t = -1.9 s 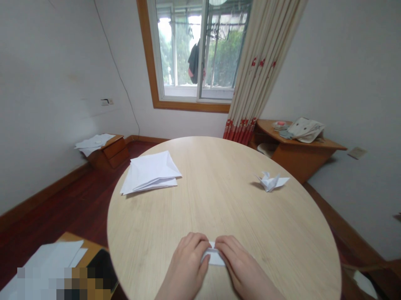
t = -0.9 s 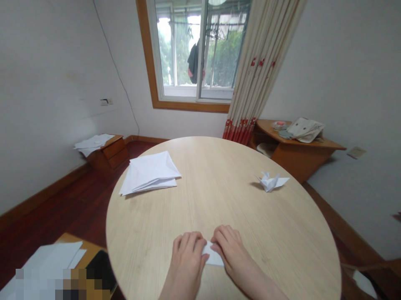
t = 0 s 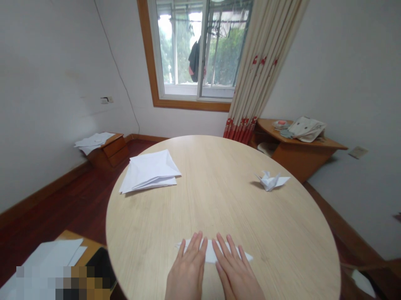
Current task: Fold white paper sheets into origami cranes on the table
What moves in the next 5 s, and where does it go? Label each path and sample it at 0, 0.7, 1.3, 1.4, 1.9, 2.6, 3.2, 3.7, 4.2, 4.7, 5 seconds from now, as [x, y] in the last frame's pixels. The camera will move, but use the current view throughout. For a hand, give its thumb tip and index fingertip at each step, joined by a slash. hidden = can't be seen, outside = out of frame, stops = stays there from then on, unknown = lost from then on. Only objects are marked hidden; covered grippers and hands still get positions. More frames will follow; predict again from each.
white folded paper (origami crane): [212, 251] [214, 251] [209, 246] [208, 244] [207, 247] [209, 259] stops
left hand: [195, 257]/[209, 240] [199, 253]/[203, 232] [194, 244]/[201, 225] [194, 242]/[198, 224] [195, 245]/[199, 234] [194, 263]/[210, 250] [196, 270]/[208, 251] [200, 256]/[208, 254] [197, 250]/[202, 233] [198, 251]/[204, 249] [198, 252]/[205, 248]
right hand: [222, 265]/[209, 241] [226, 260]/[221, 236] [227, 265]/[210, 242] [225, 266]/[209, 244] [223, 271]/[205, 249] [230, 277]/[207, 262] [223, 274]/[206, 256] [219, 257]/[206, 254] [219, 253]/[209, 236] [225, 260]/[202, 240] [216, 254]/[198, 239]

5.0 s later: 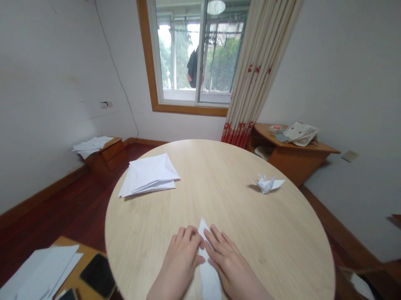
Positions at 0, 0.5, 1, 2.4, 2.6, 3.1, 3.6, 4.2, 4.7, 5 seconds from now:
white folded paper (origami crane): [207, 263] [207, 255] [207, 234] [211, 220] [211, 215] [208, 196] [207, 198] [204, 196] [205, 195] [205, 192]
left hand: [197, 256]/[204, 251] [201, 252]/[199, 235] [203, 228]/[201, 214] [207, 214]/[199, 209] [205, 201]/[204, 206] [207, 194]/[207, 203] [208, 197]/[209, 201] [211, 207]/[208, 200] [209, 201]/[209, 202] [209, 199]/[208, 201]
right hand: [215, 257]/[197, 242] [210, 251]/[203, 217] [209, 227]/[204, 196] [210, 207]/[209, 211] [212, 203]/[208, 207] [213, 202]/[208, 201] [214, 202]/[208, 196] [212, 207]/[203, 199] [215, 206]/[210, 207] [214, 206]/[206, 204]

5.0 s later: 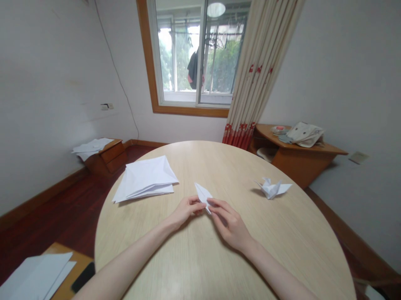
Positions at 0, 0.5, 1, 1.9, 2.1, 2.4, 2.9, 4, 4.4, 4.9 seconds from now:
white folded paper (origami crane): [204, 197] [207, 224] [207, 224] [210, 228] [210, 228] [210, 224] [210, 210] stops
left hand: [208, 205]/[208, 207] [203, 206]/[203, 191] [202, 208]/[205, 195] [199, 218]/[207, 214] [199, 226]/[206, 215] [204, 232]/[206, 216] [203, 218]/[207, 208] [205, 215]/[207, 200] [208, 221]/[207, 201] [208, 217]/[207, 202]
right hand: [214, 213]/[206, 211] [216, 207]/[212, 196] [214, 209]/[212, 200] [219, 222]/[212, 219] [220, 227]/[211, 216] [216, 232]/[212, 219] [213, 219]/[211, 213] [212, 215]/[204, 201] [214, 214]/[205, 202] [215, 208]/[214, 208]

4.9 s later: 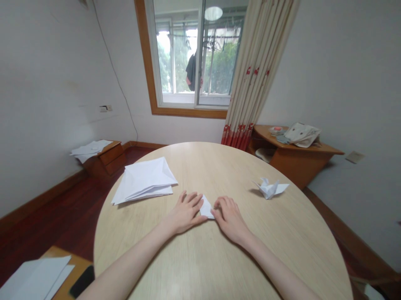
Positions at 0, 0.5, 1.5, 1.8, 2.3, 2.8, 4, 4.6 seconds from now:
left hand: [207, 218]/[206, 202] [208, 217]/[206, 196] [207, 208]/[204, 215] [207, 209]/[204, 218] [207, 207]/[205, 216] [207, 207]/[205, 217] [210, 212]/[208, 209] [204, 205]/[205, 206]
right hand: [213, 209]/[212, 208] [212, 206]/[215, 216] [215, 206]/[214, 210] [214, 206]/[215, 214] [214, 208]/[212, 213] [207, 216]/[209, 216] [214, 212]/[210, 211] [209, 212]/[206, 214]

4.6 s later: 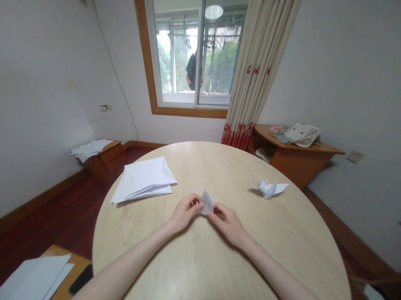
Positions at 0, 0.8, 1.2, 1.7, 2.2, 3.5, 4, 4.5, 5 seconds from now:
white folded paper (origami crane): [207, 203] [208, 209] [208, 211] [208, 213] [212, 221] [205, 200] [205, 198] [207, 197] [209, 201]
left hand: [203, 204]/[204, 206] [203, 206]/[202, 205] [208, 209]/[209, 209] [206, 204]/[207, 210] [211, 215]/[208, 220] [193, 189]/[195, 196] [192, 190]/[193, 193] [187, 189]/[187, 191] [189, 196]/[188, 204]
right hand: [207, 211]/[205, 213] [210, 211]/[209, 215] [206, 216]/[208, 216] [211, 208]/[214, 219] [210, 210]/[209, 216] [220, 200]/[220, 210] [219, 200]/[220, 204] [226, 194]/[227, 201] [226, 194]/[226, 198]

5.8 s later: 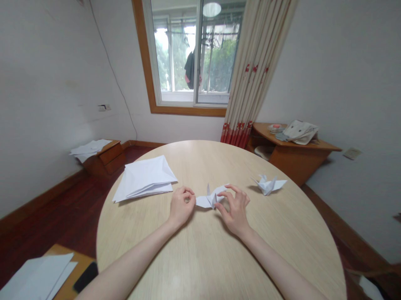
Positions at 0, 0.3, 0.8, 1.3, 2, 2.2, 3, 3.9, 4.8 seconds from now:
white folded paper (origami crane): [212, 200] [211, 198] [211, 201] [211, 203] [212, 206] [212, 206] [212, 206] [213, 210] [224, 202]
left hand: [193, 196]/[195, 204] [197, 194]/[196, 209] [199, 196]/[203, 192] [201, 199]/[204, 192] [197, 202]/[211, 197] [199, 201]/[208, 197] [204, 205]/[205, 203] [206, 204]/[206, 207] [219, 201]/[216, 208]
right hand: [218, 201]/[218, 197] [221, 197]/[220, 198] [222, 197]/[219, 199] [221, 198]/[218, 200] [220, 199]/[218, 200] [220, 199]/[217, 200] [220, 199]/[218, 201] [220, 203]/[219, 208] [237, 193]/[232, 201]

